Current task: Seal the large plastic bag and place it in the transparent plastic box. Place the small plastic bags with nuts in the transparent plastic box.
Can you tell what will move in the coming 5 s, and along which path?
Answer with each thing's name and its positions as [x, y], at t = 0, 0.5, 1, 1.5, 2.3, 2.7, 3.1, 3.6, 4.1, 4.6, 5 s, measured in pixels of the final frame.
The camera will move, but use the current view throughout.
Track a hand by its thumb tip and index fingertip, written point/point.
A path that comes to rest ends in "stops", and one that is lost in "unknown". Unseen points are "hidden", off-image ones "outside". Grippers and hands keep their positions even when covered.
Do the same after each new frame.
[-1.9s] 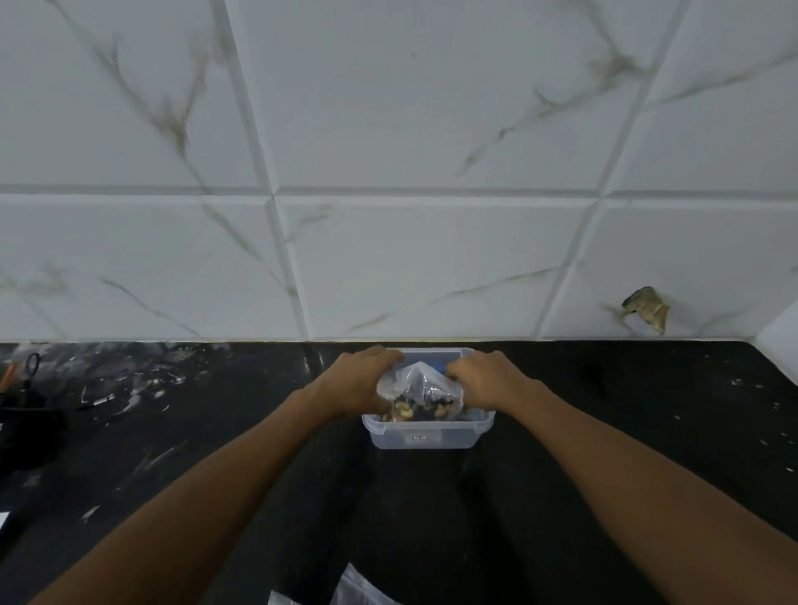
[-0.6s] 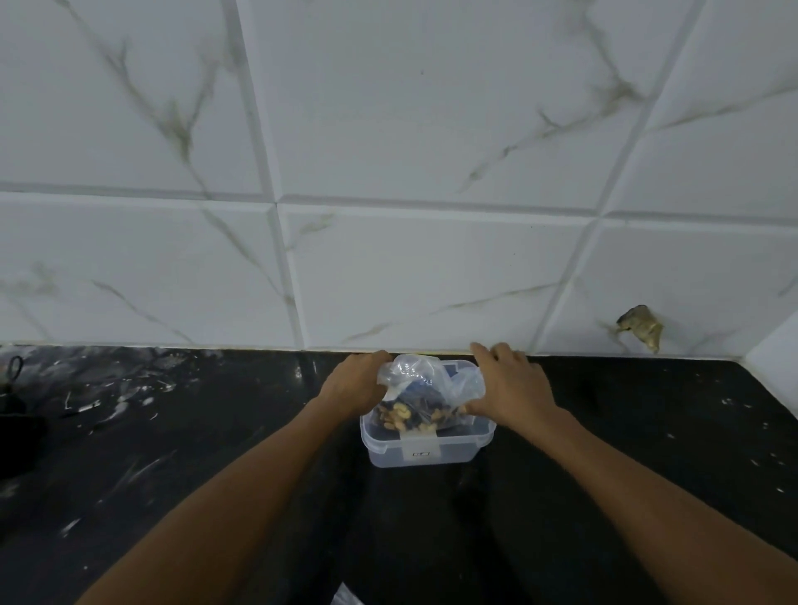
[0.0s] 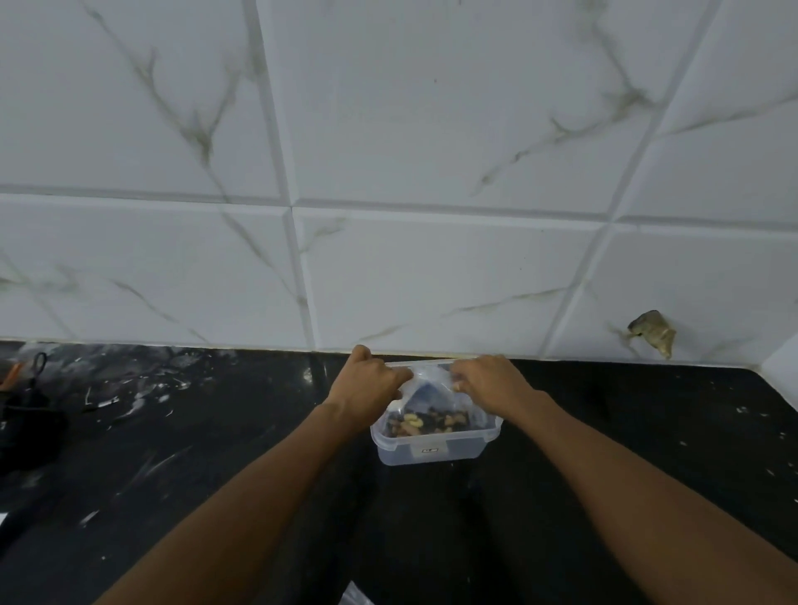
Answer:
large plastic bag of nuts: [428, 403] [430, 399] [428, 394] [436, 388] [429, 397] stops
small zip bag of nuts: [355, 596] [355, 596] [355, 596] [355, 596] [355, 596] [355, 596] [355, 596] outside outside [483, 402] [471, 413]
left hand: [401, 388]/[406, 375] [408, 396]/[409, 349] [400, 413]/[399, 352] [400, 405]/[400, 361] [394, 400]/[399, 358] [396, 399]/[400, 357] [406, 403]/[389, 345] [335, 443]/[338, 438] [368, 399]/[370, 401] [376, 411]/[380, 385] [378, 409]/[381, 383]
right hand: [454, 377]/[458, 379] [457, 401]/[457, 365] [453, 412]/[441, 406] [403, 418]/[408, 412] [472, 374]/[482, 391] [476, 378]/[473, 362] [479, 379]/[476, 361] outside outside/[381, 596] [499, 368]/[509, 365] [484, 402]/[491, 393]

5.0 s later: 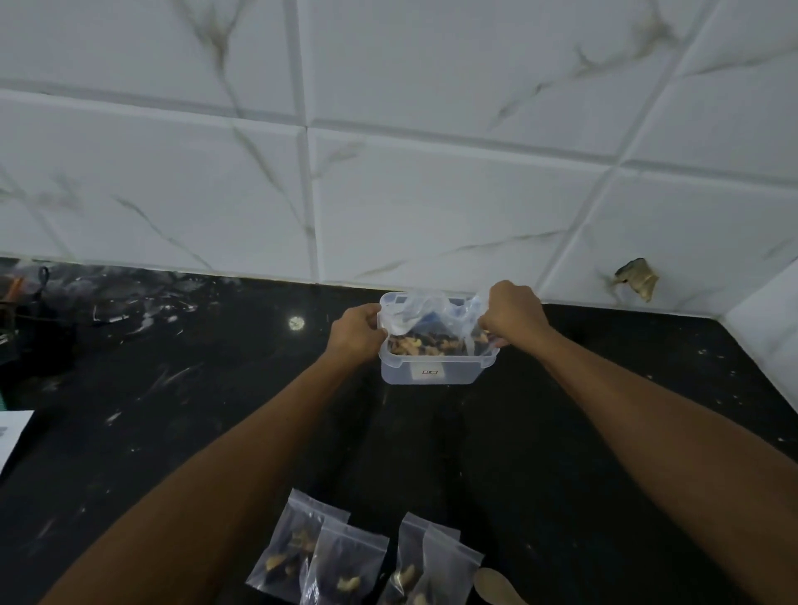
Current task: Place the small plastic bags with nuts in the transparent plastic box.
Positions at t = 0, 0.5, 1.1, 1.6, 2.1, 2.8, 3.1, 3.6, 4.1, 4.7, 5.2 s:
small zip bag of nuts: [345, 569] [345, 569] [345, 569] [327, 598] [424, 418] [469, 328] [468, 336] stops
left hand: [386, 332]/[388, 309] [384, 331]/[389, 312] [385, 332]/[390, 310] [388, 336]/[387, 310] [390, 330]/[393, 313] [385, 337]/[381, 310] [386, 337]/[380, 310] [385, 336]/[380, 310] [384, 338]/[382, 314] [385, 344]/[386, 323] [326, 394]/[328, 395]
right hand: [484, 329]/[491, 321] [474, 323]/[482, 319] [466, 331]/[481, 322] [333, 601]/[340, 535] [428, 418]/[415, 404] [475, 320]/[479, 322] [468, 323]/[478, 322] [465, 336]/[472, 323] [458, 325]/[472, 317] [395, 518]/[391, 500] [326, 523]/[326, 516]

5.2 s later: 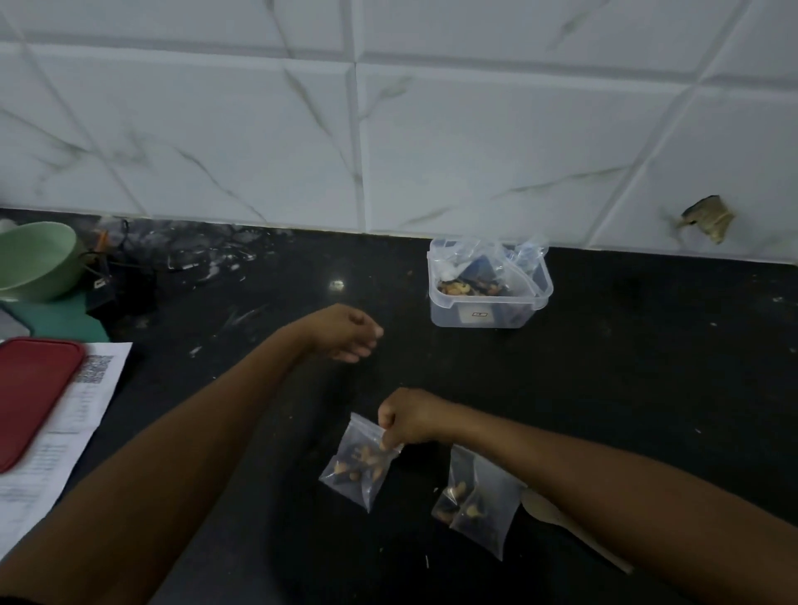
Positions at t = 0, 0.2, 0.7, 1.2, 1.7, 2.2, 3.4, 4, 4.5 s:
small zip bag of nuts: [362, 462] [390, 393] [473, 256] [503, 274] [495, 282] hidden [525, 282] hidden hidden
small zip bag of nuts: [486, 506] [486, 506] [486, 506] [486, 506] [486, 506] [486, 506] [519, 387] [521, 262] [507, 269]
left hand: [380, 332]/[381, 334] [369, 370]/[381, 362] [457, 260]/[462, 255] [447, 237]/[455, 233] [422, 275]/[430, 276] [432, 263]/[432, 277] [510, 388]/[513, 377] [438, 258]/[439, 265] [436, 273]/[435, 280]
right hand: [384, 443]/[383, 438] [402, 387]/[395, 378] [480, 258]/[483, 260] [525, 259]/[523, 263] [502, 276]/[525, 277] [499, 273]/[508, 270] [520, 370]/[516, 364] [534, 252]/[532, 255] [500, 265]/[513, 269]

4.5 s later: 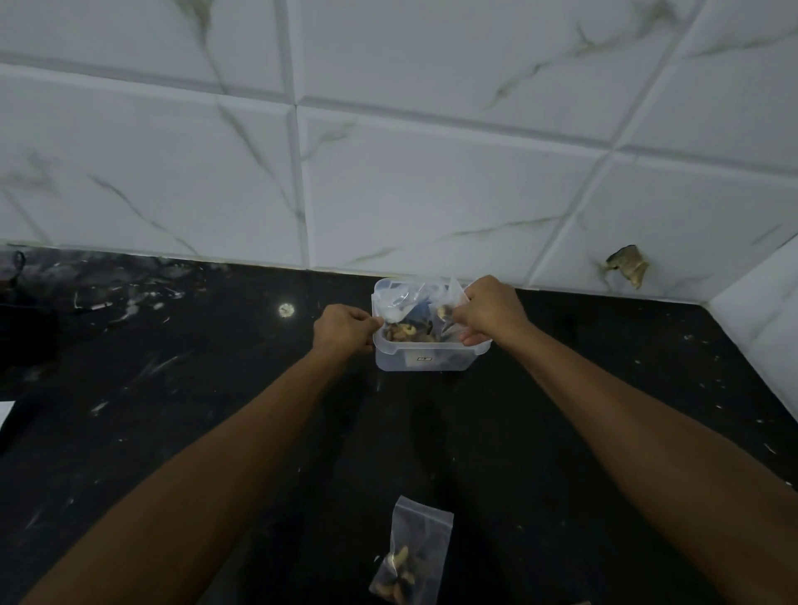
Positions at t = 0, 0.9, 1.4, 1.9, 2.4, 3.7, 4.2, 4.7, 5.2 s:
small zip bag of nuts: [413, 553] [413, 553] [413, 553] [412, 564] [427, 365] [413, 326] [415, 325] [422, 323] [421, 317]
left hand: [380, 318]/[379, 324] [380, 318]/[379, 325] [366, 336]/[364, 354] [404, 537]/[400, 533] [409, 340]/[416, 338] [369, 313]/[380, 314] [377, 320]/[384, 312] [378, 328]/[378, 305] [381, 327]/[378, 327]
right hand: [443, 311]/[456, 315] [436, 321]/[445, 313] [434, 319]/[445, 320] [434, 552]/[434, 535] [430, 363]/[434, 363] [423, 320]/[432, 320] [426, 316]/[432, 314] [441, 322]/[444, 331] outside/[525, 599]

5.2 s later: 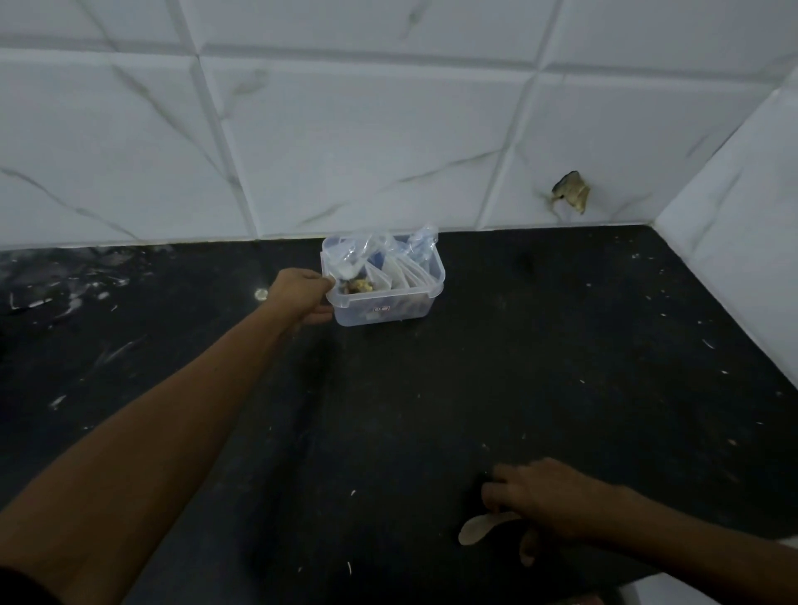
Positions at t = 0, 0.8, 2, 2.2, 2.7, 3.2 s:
transparent plastic box: [383, 284] [383, 284] [382, 276] [380, 266] stops
wooden spoon: [501, 519] [392, 335] [393, 341] [393, 341] [393, 341] [389, 329]
left hand: [331, 282]/[330, 284] [331, 284]/[335, 288] [308, 248]/[345, 263] [303, 236]/[345, 257] [290, 243]/[305, 265] [264, 272]/[289, 290]
right hand: [525, 551]/[491, 504] [402, 331]/[403, 334] [443, 261]/[426, 261] [442, 249]/[424, 250] [433, 285]/[432, 283] [401, 344]/[401, 343]

